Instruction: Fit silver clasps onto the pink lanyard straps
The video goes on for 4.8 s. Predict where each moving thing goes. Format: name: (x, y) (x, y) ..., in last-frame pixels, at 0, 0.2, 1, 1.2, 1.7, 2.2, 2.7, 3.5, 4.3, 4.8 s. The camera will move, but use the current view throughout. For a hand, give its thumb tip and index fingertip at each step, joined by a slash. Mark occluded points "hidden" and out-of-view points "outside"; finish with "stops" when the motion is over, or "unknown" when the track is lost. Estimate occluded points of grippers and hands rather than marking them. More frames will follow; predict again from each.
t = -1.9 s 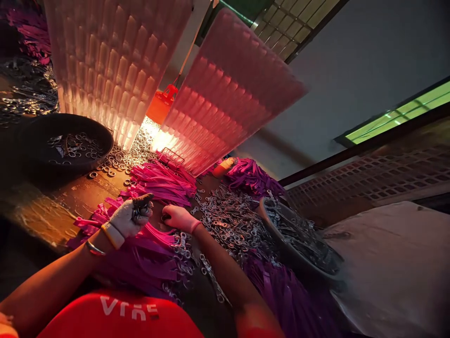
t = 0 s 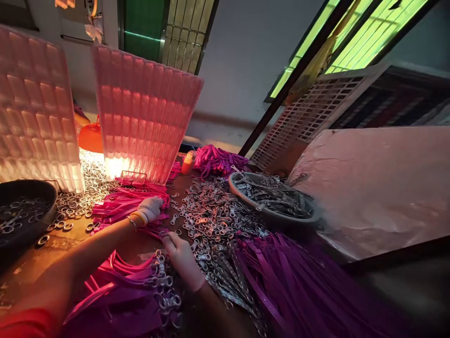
bunch of silver rings: hidden hidden (136, 262) (133, 262) (138, 271) (117, 252) (132, 247) (121, 273) (132, 270) (145, 232)
pink lanyard strap: hidden (151, 198) (138, 277) (139, 277) (144, 281) (126, 271) hidden hidden hidden hidden
silver clasp: (164, 236) (169, 235) (145, 246) (145, 252) (151, 261) (146, 260) hidden hidden hidden hidden
silver clasp: hidden hidden hidden hidden hidden hidden (171, 217) (145, 249) (148, 258) (160, 235)
right hand: (165, 236)/(160, 238) (172, 237)/(166, 234) (150, 251)/(146, 246) (147, 260)/(146, 243) (147, 270)/(150, 256) (139, 271)/(150, 260) (175, 223)/(170, 219) (146, 254)/(143, 241) (150, 260)/(146, 267) (160, 235)/(160, 242)

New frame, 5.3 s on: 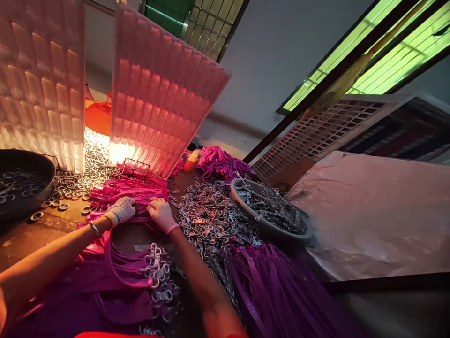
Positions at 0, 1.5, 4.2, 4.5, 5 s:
bunch of silver rings: hidden (93, 259) (89, 240) (115, 243) (110, 250)
silver clasp: (148, 207) (120, 245) (170, 269) hidden hidden
pink lanyard strap: (135, 205) (103, 270) (120, 265) hidden hidden
silver clasp: hidden hidden hidden (184, 242) (149, 259)
left hand: (138, 210)/(134, 211) (115, 233)/(112, 239) (104, 245)/(107, 241) (128, 233)/(134, 237) (111, 253)/(109, 259)
right hand: (149, 207)/(148, 210) (124, 260)/(117, 248) (174, 264)/(174, 259) (189, 248)/(182, 242) (151, 263)/(147, 257)

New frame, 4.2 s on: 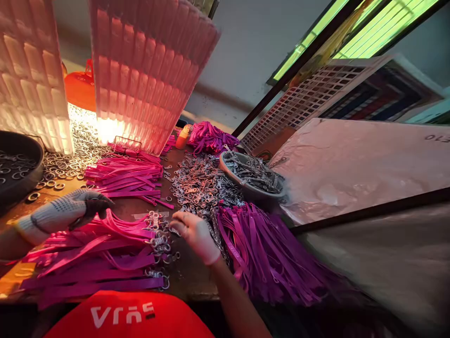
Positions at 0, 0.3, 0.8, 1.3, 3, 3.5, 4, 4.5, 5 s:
bunch of silver rings: (91, 207) (116, 210) (112, 218) (102, 222) (113, 238) (125, 223) (121, 230) (128, 224) (126, 230)
silver clasp: hidden (178, 209) (148, 219) (136, 220) (135, 217) (132, 207) (132, 220) (131, 229) (129, 226)
left hand: (106, 211)/(108, 208) (127, 200)/(133, 204) (113, 220)/(112, 226) (107, 224)/(110, 226) (125, 220)/(125, 223) (133, 208)/(128, 212) (131, 220)/(125, 234) (133, 224)/(140, 220) (133, 225)/(136, 226)
right hand: (171, 223)/(170, 220) (182, 213)/(176, 209) (151, 222)/(147, 218) (138, 217)/(135, 219) (138, 217)/(132, 207) (137, 210)/(128, 204) (136, 218)/(125, 212) (138, 228)/(133, 223) (136, 231)/(125, 225)

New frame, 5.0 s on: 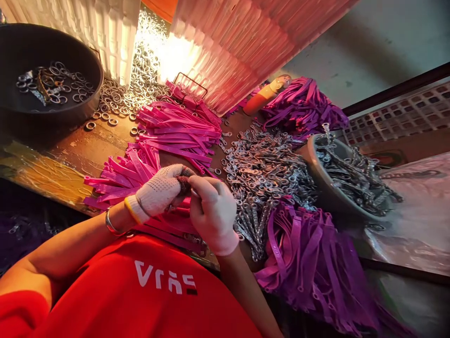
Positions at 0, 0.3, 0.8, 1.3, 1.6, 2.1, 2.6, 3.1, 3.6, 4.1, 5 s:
bunch of silver rings: (182, 187) (156, 156) (94, 225) (93, 248) (103, 239) (118, 225) (183, 186) (185, 181) (198, 147) (188, 155) (163, 175)
silver clasp: (188, 184) (207, 210) (175, 203) (170, 211) (173, 214) (175, 208) (201, 177) (196, 174) (212, 159) (235, 163) (174, 207)
pink lanyard strap: hidden hidden hidden hidden hidden hidden hidden hidden hidden (205, 117) (196, 176)
left hand: (192, 185)/(194, 186) (164, 154)/(173, 151) (106, 210)/(108, 208) (113, 231)/(114, 236) (128, 243)/(132, 230) (140, 213)/(137, 217) (208, 180)/(197, 189) (200, 177)/(190, 180) (209, 151)/(205, 152) (219, 125)/(218, 128) (185, 165)/(188, 168)
right hand: (195, 192)/(185, 182) (209, 205)/(209, 200) (179, 207)/(174, 199) (174, 214)/(168, 210) (177, 215)/(171, 209) (181, 208)/(176, 202) (208, 180)/(199, 173) (198, 176)/(193, 181) (216, 160)/(205, 165) (238, 162)/(223, 168) (177, 209)/(181, 222)

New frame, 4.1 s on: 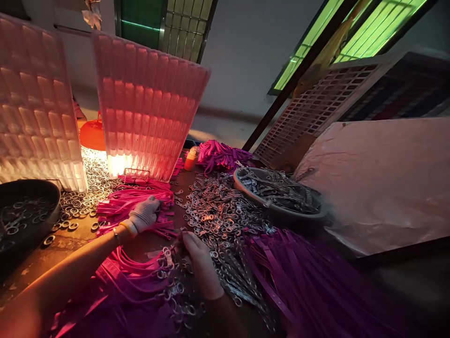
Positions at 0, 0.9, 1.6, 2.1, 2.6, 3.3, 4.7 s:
bunch of silver rings: (141, 242) (116, 277) (123, 273) (131, 275) (137, 269) (118, 267) hidden
silver clasp: (183, 232) (129, 314) (150, 254) (152, 259) (155, 258) (159, 263) hidden
pink lanyard strap: (149, 203) (144, 265) (131, 324) (134, 318) (144, 314) (139, 267) hidden
left hand: (161, 206)/(163, 207) (135, 256)/(138, 259) (143, 249)/(138, 256) (149, 255)/(146, 266) (151, 261)/(149, 271) (129, 273)/(126, 278) unknown
right hand: (183, 232)/(178, 239) (132, 315)/(140, 333) (155, 256)/(147, 247) (159, 261)/(155, 260) (153, 266)/(154, 249) (151, 278)/(161, 268) (157, 262)/(147, 252)

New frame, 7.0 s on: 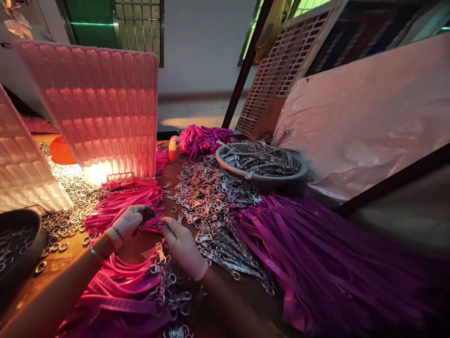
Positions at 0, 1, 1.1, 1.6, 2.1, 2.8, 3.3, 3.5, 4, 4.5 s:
bunch of silver rings: (145, 218) (132, 272) (132, 271) (137, 269) (134, 270) (131, 272) (116, 286) (116, 292) (124, 290) (132, 281)
silver clasp: (162, 224) (144, 263) (143, 262) (153, 261) hidden hidden hidden hidden hidden hidden
pink lanyard strap: hidden (134, 296) (134, 295) (119, 296) (100, 312) outside hidden hidden hidden hidden
silver clasp: hidden hidden hidden hidden (179, 230) (125, 272) (129, 275) (130, 277) (140, 280) (144, 272)
left hand: (154, 214)/(154, 216) (139, 269)/(137, 277) (139, 270)/(137, 278) (143, 267)/(145, 274) unknown
right hand: (163, 227)/(155, 222) (143, 270)/(146, 262) (142, 273)/(146, 263) (182, 227)/(175, 226) (180, 230)/(173, 227) (127, 288)/(124, 270) (129, 274)/(129, 264) (132, 278)/(125, 264) (137, 290)/(131, 291) (142, 282)/(137, 281)

